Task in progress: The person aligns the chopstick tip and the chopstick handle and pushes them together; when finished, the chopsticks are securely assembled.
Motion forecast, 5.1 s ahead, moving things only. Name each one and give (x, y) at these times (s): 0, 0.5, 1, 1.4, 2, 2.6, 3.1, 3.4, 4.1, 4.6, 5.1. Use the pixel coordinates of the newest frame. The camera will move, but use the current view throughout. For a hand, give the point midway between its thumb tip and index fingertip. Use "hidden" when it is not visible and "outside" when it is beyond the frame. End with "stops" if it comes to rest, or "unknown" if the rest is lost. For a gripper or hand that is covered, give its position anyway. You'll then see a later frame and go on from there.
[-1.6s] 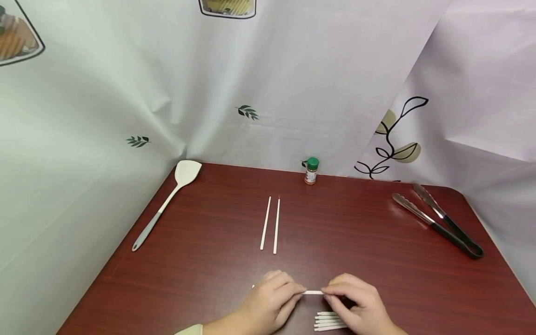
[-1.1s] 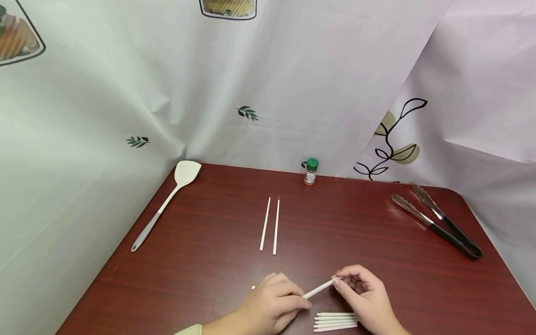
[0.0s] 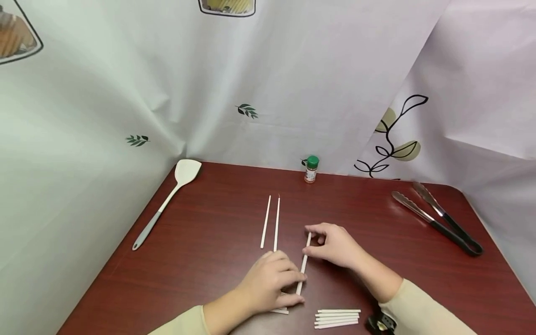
white chopstick: (304, 263) (298, 242) (294, 233) (289, 228) stops
white chopstick tip: (339, 311) (339, 311) (339, 311) (339, 311) (339, 311) (339, 311) (339, 311) (339, 311) (332, 306) (337, 299) (345, 276)
white chopstick handle: (269, 287) (269, 287) (269, 287) (269, 287) (269, 287) (269, 287) (269, 287) (269, 287) (269, 297) (275, 298) (279, 297)
left hand: (304, 294) (297, 272) (292, 261) (288, 253) (286, 251) (287, 247) (275, 283) (279, 294) (279, 297) (280, 300) (282, 301)
right hand: (302, 242) (291, 227) (288, 224) (283, 224) (282, 222) (300, 237) (322, 268) (323, 300) (323, 310) (325, 302) (329, 276)

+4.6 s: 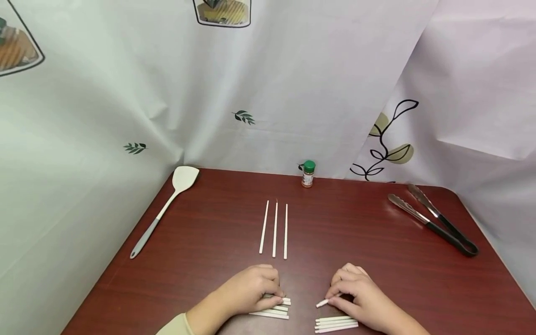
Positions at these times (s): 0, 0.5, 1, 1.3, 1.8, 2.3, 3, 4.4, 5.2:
white chopstick tip: (334, 298) (341, 276) (342, 278) (343, 278) (338, 286) (335, 294) (335, 297) stops
white chopstick handle: (273, 296) (276, 297) (276, 296) (280, 290) (286, 282) (295, 291) (298, 295) stops
left hand: (279, 304) (281, 305) (282, 304) (286, 296) (294, 288) (300, 296) (303, 301) stops
right hand: (324, 305) (327, 278) (325, 287) (324, 284) (319, 291) (315, 299) (314, 300) (313, 302) (313, 305)

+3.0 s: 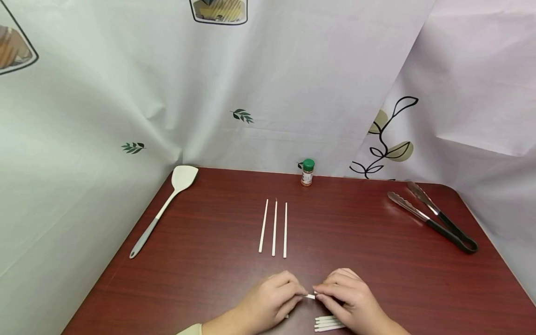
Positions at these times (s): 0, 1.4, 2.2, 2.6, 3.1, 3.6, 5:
white chopstick tip: (334, 296) (334, 295) (334, 298) (334, 300) (333, 302) (332, 302) (316, 228)
white chopstick handle: (296, 294) (298, 294) (298, 294) (298, 296) (297, 297) (297, 299) (312, 265)
left hand: (302, 300) (301, 300) (301, 302) (302, 304) (302, 306) (302, 309) (312, 285)
right hand: (313, 299) (311, 302) (312, 304) (311, 307) (310, 309) (310, 308) (313, 225)

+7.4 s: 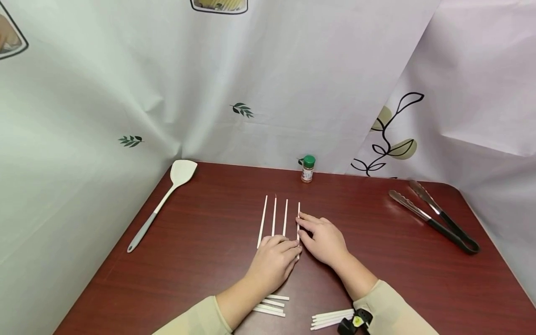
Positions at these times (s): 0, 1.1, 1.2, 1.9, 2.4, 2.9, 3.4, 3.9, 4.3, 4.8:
left hand: (298, 256) (297, 253) (297, 253) (298, 268) (284, 272) (286, 292) (284, 308) (283, 311) (284, 311) (286, 307)
right hand: (295, 227) (294, 228) (296, 227) (304, 232) (311, 244) (316, 283) (313, 316) stops

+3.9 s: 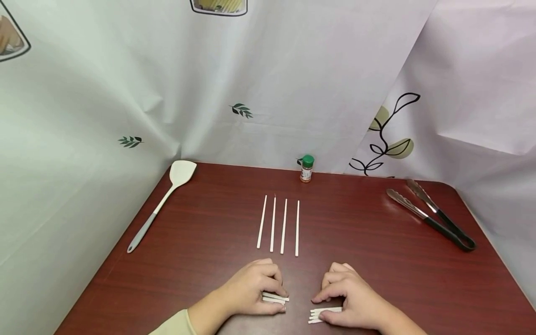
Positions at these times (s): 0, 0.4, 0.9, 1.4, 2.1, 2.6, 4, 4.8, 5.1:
white chopstick tip: (330, 310) (330, 308) (329, 305) (329, 304) (333, 302) (333, 291) (330, 301) stops
white chopstick handle: (273, 296) (273, 296) (275, 293) (273, 292) (275, 290) (274, 280) (291, 294) stops
left hand: (284, 309) (284, 309) (286, 305) (285, 303) (286, 300) (286, 288) (299, 303) stops
right hand: (314, 316) (313, 320) (312, 317) (313, 318) (314, 312) (315, 299) (307, 308) stops

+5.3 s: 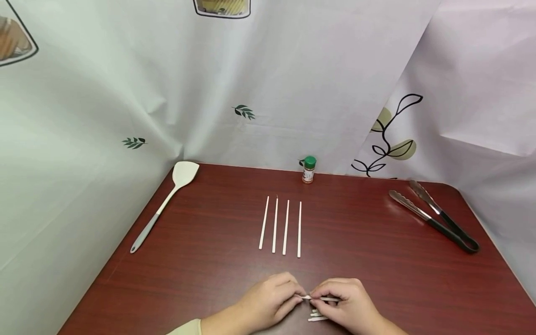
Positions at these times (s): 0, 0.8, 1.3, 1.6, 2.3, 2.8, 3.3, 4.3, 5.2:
white chopstick tip: (331, 299) (332, 302) (332, 301) (333, 295) (341, 269) (337, 243) (325, 236) (313, 223) (313, 218)
white chopstick handle: (293, 295) (297, 298) (296, 297) (297, 289) (305, 273) (310, 265) (313, 265) (313, 254) (313, 246)
left hand: (302, 303) (305, 307) (304, 304) (299, 295) (289, 280) (297, 280) (309, 282) (312, 268) (313, 258)
right hand: (309, 306) (311, 310) (310, 310) (313, 299) (328, 268) (334, 243) (319, 233) (307, 237) (309, 234)

